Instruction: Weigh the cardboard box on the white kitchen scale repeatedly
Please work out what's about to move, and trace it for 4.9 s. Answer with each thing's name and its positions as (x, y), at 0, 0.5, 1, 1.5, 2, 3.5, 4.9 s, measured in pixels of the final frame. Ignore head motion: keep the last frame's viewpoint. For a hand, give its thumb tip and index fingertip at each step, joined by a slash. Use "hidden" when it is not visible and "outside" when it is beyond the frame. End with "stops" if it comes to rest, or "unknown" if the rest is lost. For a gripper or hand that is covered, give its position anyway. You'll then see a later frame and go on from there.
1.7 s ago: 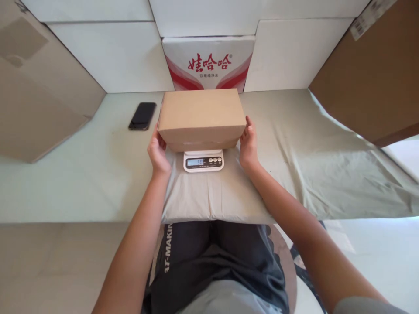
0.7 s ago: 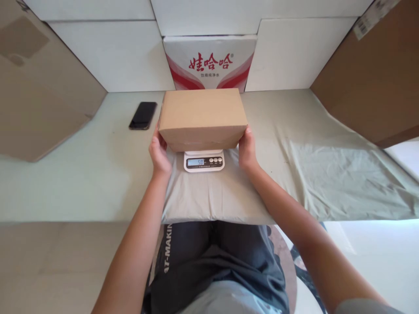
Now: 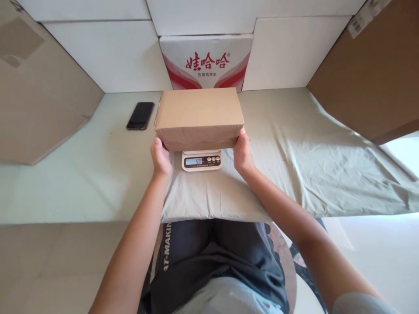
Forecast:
small brown cardboard box: (199, 119) (198, 85) (201, 99) (200, 99) (200, 99) (195, 86) (199, 117)
left hand: (154, 137)/(169, 127) (142, 97)/(168, 97) (160, 102)/(177, 102) (159, 103)/(172, 103) (142, 109)/(162, 102) (150, 91)/(169, 93) (150, 141)/(168, 126)
right hand: (242, 126)/(230, 110) (247, 92)/(230, 81) (233, 97)/(221, 92) (236, 97)/(224, 94) (241, 97)/(232, 94) (233, 89)/(222, 82) (231, 136)/(231, 112)

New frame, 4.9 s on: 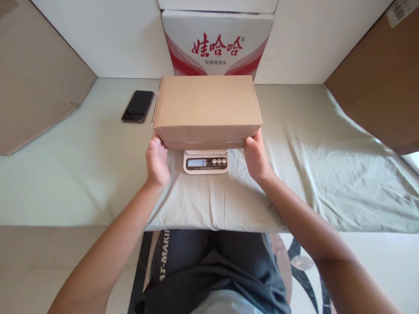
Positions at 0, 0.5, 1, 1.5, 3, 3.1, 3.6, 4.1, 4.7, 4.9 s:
left hand: (147, 139)/(169, 121) (129, 138)/(144, 113) (129, 133)/(156, 113) (122, 140)/(162, 125) (124, 139)/(167, 127) (124, 139)/(167, 127) (121, 140)/(165, 126) (128, 139)/(166, 127) stops
right hand: (245, 138)/(244, 108) (279, 123)/(276, 96) (268, 123)/(267, 107) (264, 127)/(258, 107) (258, 132)/(246, 111) (258, 132)/(245, 111) (257, 132)/(240, 116) (258, 130)/(244, 113) (256, 131)/(238, 115) (255, 132)/(237, 115)

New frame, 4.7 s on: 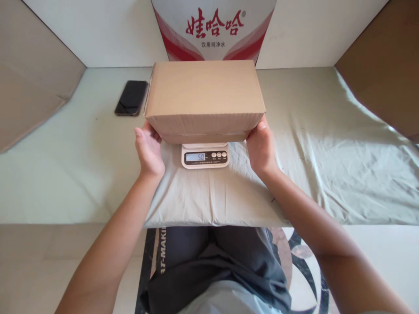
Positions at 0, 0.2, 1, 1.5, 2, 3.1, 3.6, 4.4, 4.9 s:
small brown cardboard box: (205, 102) (205, 102) (201, 55) (205, 72) (204, 76) (204, 76) (204, 76) (203, 68) (203, 96)
left hand: (116, 136)/(162, 120) (117, 135)/(163, 119) (94, 62)/(159, 67) (151, 74)/(175, 76) unknown
right hand: (259, 121)/(239, 103) (258, 121)/(237, 104) (267, 67)/(244, 45) (243, 76)/(233, 67) (243, 75)/(241, 66) (254, 76)/(248, 73) (248, 78)/(242, 72) (240, 67)/(233, 61) (255, 129)/(253, 91)

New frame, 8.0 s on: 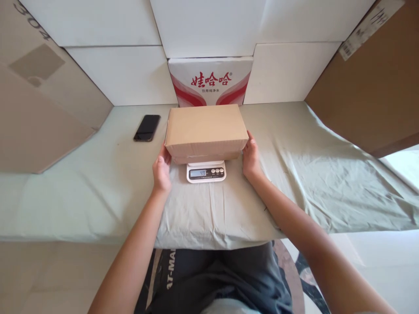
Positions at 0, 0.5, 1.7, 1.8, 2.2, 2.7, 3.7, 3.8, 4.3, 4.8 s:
left hand: (159, 155)/(170, 142) (159, 155)/(172, 145) (160, 155)/(172, 145) (160, 156)/(172, 146) (161, 156)/(174, 144) (161, 157)/(173, 144) (163, 158)/(173, 143) (163, 158)/(173, 144) (165, 158)/(176, 145) (167, 158)/(180, 147)
right hand: (252, 138)/(246, 130) (250, 139)/(242, 130) (250, 139)/(242, 130) (249, 139)/(241, 130) (249, 139)/(241, 130) (249, 140)/(241, 131) (249, 140)/(240, 129) (250, 141)/(241, 129) (250, 141)/(242, 128) (245, 142)/(231, 135)

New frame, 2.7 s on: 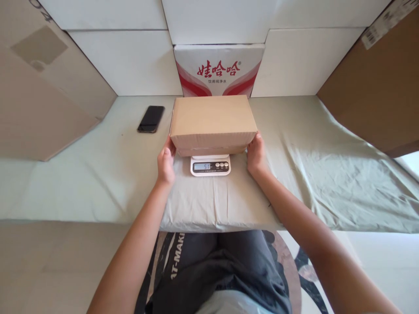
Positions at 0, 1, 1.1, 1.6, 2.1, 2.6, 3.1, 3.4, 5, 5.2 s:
small brown cardboard box: (213, 126) (213, 126) (213, 126) (213, 126) (213, 126) (211, 88) (210, 102) (210, 105) stops
left hand: (165, 148)/(178, 136) (167, 149)/(178, 135) (167, 149)/(178, 135) (169, 149)/(181, 137) (172, 150)/(185, 139) (163, 99)/(180, 100) (175, 108)/(184, 109) (177, 108)/(188, 112) (167, 110)/(176, 107) (170, 109)/(178, 106)
right hand: (256, 134)/(248, 124) (257, 134)/(248, 122) (259, 134)/(249, 122) (259, 134)/(249, 121) (254, 135)/(238, 127) (254, 101)/(243, 82) (241, 104)/(234, 96) (242, 105)/(233, 99) (242, 107)/(237, 100) (241, 107)/(236, 100)

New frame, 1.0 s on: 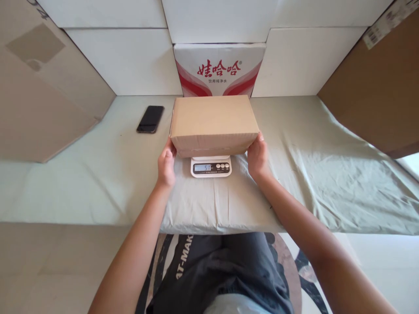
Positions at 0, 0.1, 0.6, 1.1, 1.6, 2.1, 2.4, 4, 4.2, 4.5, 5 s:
small brown cardboard box: (213, 126) (213, 126) (213, 126) (214, 126) (212, 88) (210, 102) stops
left hand: (168, 150)/(178, 136) (168, 151)/(178, 136) (170, 150)/(181, 138) (172, 151)/(185, 140) (163, 100)/(181, 100) (175, 108)/(185, 109) (177, 109)/(188, 113) (167, 110)/(176, 107) (170, 110)/(179, 106) (170, 111)/(179, 107) (176, 109)/(185, 113)
right hand: (259, 135)/(249, 123) (260, 135)/(251, 123) (261, 135)/(251, 122) (256, 137)/(240, 128) (256, 101)/(244, 82) (242, 105)/(235, 96) (243, 106)/(234, 100) (243, 108)/(238, 100) (242, 107)/(237, 100) (241, 108)/(237, 100) (234, 111)/(228, 106)

